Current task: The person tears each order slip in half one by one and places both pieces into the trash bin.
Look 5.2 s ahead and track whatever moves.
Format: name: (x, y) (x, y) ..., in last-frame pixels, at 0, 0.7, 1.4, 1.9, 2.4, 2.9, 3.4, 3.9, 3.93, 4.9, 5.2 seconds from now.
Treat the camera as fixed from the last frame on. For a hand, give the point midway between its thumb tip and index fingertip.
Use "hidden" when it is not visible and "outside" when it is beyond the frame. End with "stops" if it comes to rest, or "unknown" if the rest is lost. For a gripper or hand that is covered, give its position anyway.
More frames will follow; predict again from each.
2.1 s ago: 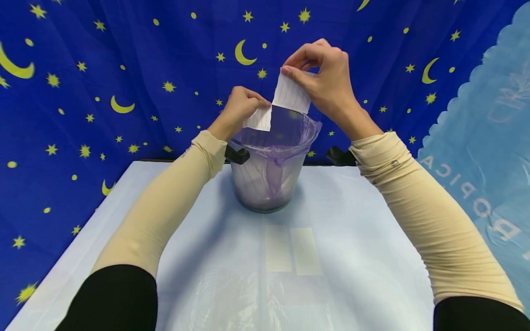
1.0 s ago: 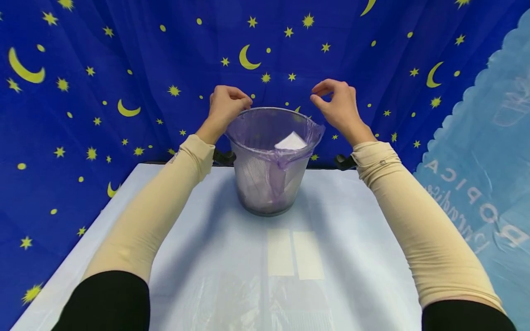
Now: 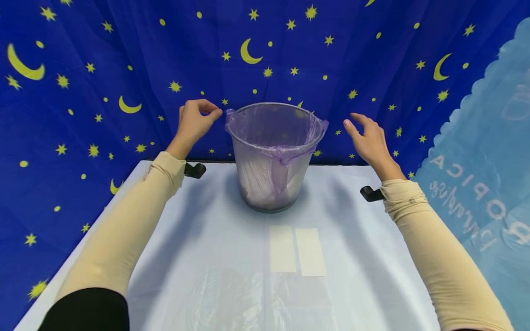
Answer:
left hand: (217, 110) (220, 146) (223, 177) (220, 190) (219, 194) (220, 195) (220, 196) (220, 196) (220, 196) (236, 204) (251, 213)
right hand: (348, 116) (340, 154) (333, 185) (331, 196) (329, 200) (328, 201) (327, 202) (327, 202) (327, 202) (318, 205) (309, 209)

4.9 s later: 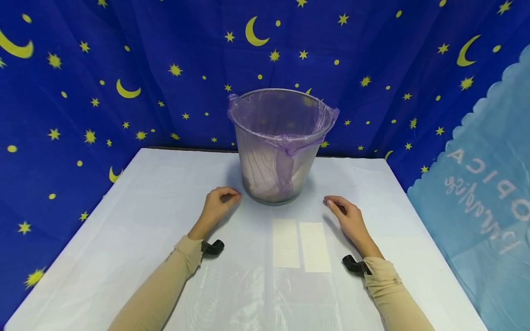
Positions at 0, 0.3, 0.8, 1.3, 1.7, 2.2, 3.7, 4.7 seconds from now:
white paper order slip: (286, 243) (286, 243) (286, 243) (285, 244) (286, 229) (285, 208) (281, 244) (279, 220)
left hand: (238, 197) (254, 207) (276, 226) (275, 232) (271, 223) (270, 213) (279, 231) (279, 209)
right hand: (325, 200) (314, 204) (308, 207) (309, 207) (305, 211) (303, 217) (285, 233) (280, 210)

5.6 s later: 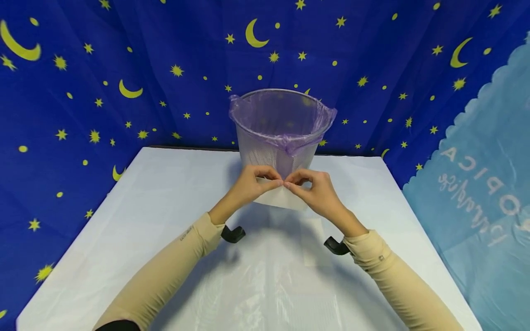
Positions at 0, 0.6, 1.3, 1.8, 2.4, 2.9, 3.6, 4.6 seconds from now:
white paper order slip: (282, 195) (285, 185) (285, 171) (288, 152) (291, 114) (289, 96) (287, 92) (293, 103)
left hand: (281, 183) (284, 172) (284, 156) (288, 136) (290, 94) (288, 77) (286, 73) (279, 93)
right hand: (284, 185) (287, 174) (287, 157) (291, 137) (294, 94) (292, 77) (290, 70) (304, 64)

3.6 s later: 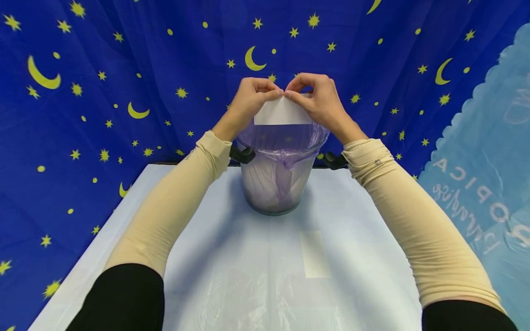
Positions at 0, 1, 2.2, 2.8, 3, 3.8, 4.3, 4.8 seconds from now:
white paper order slip: (282, 110) (288, 120) hidden hidden hidden hidden hidden hidden
left hand: (281, 93) (275, 111) (227, 106) (219, 120) (219, 130) (224, 162) (226, 176) (226, 192)
right hand: (284, 90) (297, 86) (344, 103) (350, 132) (347, 144) (343, 178) (337, 192) (335, 201)

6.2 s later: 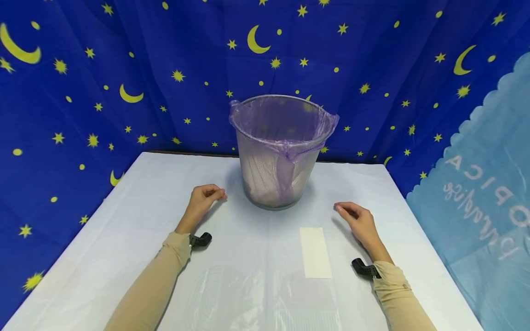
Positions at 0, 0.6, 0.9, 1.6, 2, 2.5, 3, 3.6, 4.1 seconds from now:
white paper order slip: (316, 252) (316, 252) (316, 252) (316, 252) (316, 252) (316, 252) (316, 252) (313, 253) (298, 249)
left hand: (222, 193) (222, 193) (222, 193) (223, 194) (223, 194) (223, 193) (228, 198) (245, 210) (268, 227)
right hand: (334, 207) (330, 209) (324, 212) (311, 224) (309, 229) (310, 231) (310, 230) (309, 233) (304, 231)

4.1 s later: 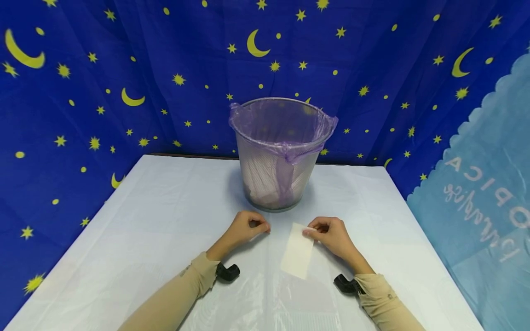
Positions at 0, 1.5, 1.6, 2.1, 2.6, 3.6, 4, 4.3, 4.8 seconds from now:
white paper order slip: (298, 251) (281, 243) (281, 244) (282, 249) (281, 249) (281, 221) (284, 208) (286, 204) (288, 190)
left hand: (267, 228) (275, 230) (275, 230) (280, 235) (280, 233) (280, 205) (283, 192) (284, 189) (287, 173)
right hand: (304, 232) (292, 247) (290, 246) (286, 237) (282, 236) (281, 209) (285, 195) (287, 191) (291, 175)

